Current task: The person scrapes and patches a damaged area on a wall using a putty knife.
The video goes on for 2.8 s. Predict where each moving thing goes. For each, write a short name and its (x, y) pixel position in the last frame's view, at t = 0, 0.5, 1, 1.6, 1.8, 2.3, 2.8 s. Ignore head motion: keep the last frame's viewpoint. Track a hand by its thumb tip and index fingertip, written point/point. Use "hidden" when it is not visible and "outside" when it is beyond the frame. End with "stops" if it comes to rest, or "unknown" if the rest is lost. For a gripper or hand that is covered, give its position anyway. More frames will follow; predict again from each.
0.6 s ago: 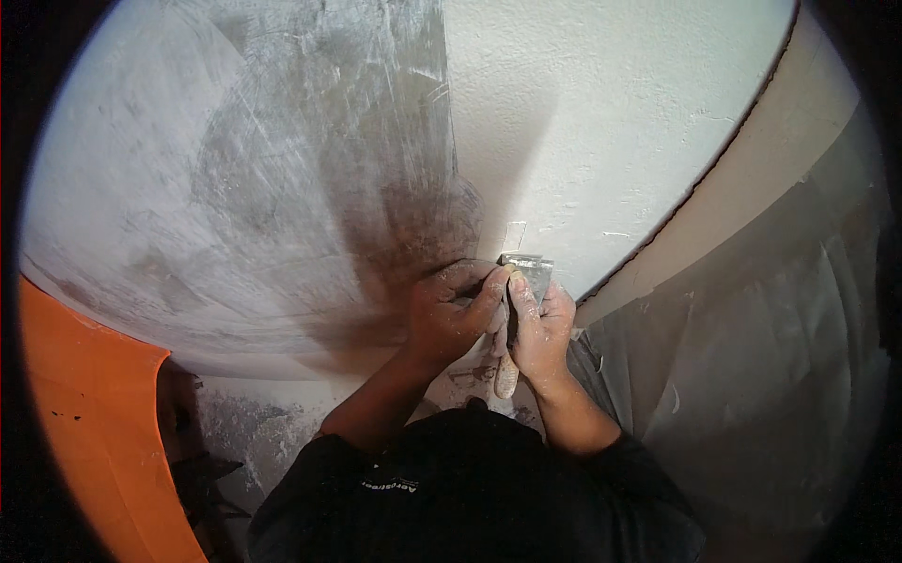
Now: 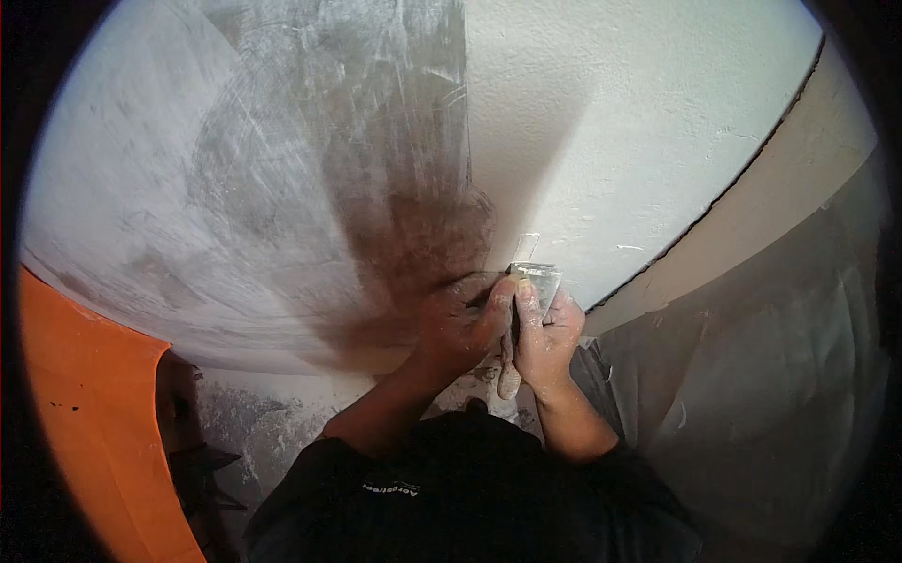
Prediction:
metal putty knife: (536, 289) (538, 283) (541, 278) (547, 264) (531, 290) (537, 282) (536, 281)
left hand: (505, 285)/(506, 278) (502, 279)/(508, 280) (507, 271)/(512, 270) (504, 265)/(509, 262) (502, 292)/(507, 286) (510, 288)/(516, 286) (507, 281)/(513, 281)
right hand: (520, 285)/(511, 284) (516, 280)/(512, 271) (521, 271)/(512, 266) (526, 264)/(518, 257) (518, 290)/(508, 289) (528, 276)/(514, 284) (522, 276)/(512, 276)

